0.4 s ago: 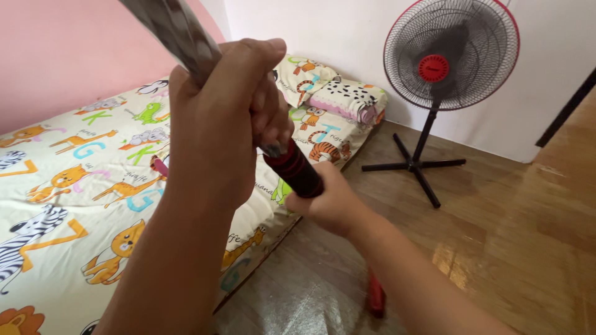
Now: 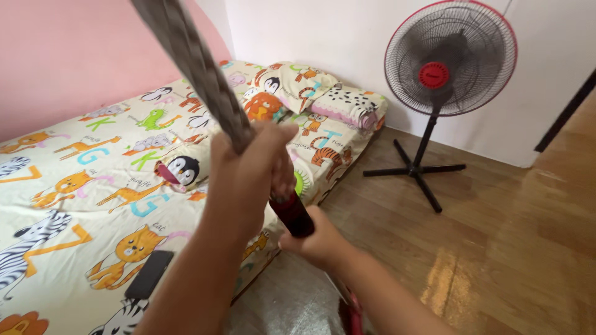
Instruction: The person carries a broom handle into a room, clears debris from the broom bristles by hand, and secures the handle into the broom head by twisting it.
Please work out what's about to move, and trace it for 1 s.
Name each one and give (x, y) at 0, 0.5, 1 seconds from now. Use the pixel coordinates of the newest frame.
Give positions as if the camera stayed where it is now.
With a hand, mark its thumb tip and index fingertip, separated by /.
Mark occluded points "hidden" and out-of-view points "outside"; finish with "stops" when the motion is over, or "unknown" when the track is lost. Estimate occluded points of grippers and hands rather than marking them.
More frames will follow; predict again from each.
metal-handled mop with black and red grip: (292, 213) (294, 204) (240, 238)
left hand: (293, 127)/(280, 165) (249, 121)/(230, 162) (224, 156)/(208, 203)
right hand: (285, 243)/(293, 235) (303, 229)/(317, 225) (238, 261)/(245, 248)

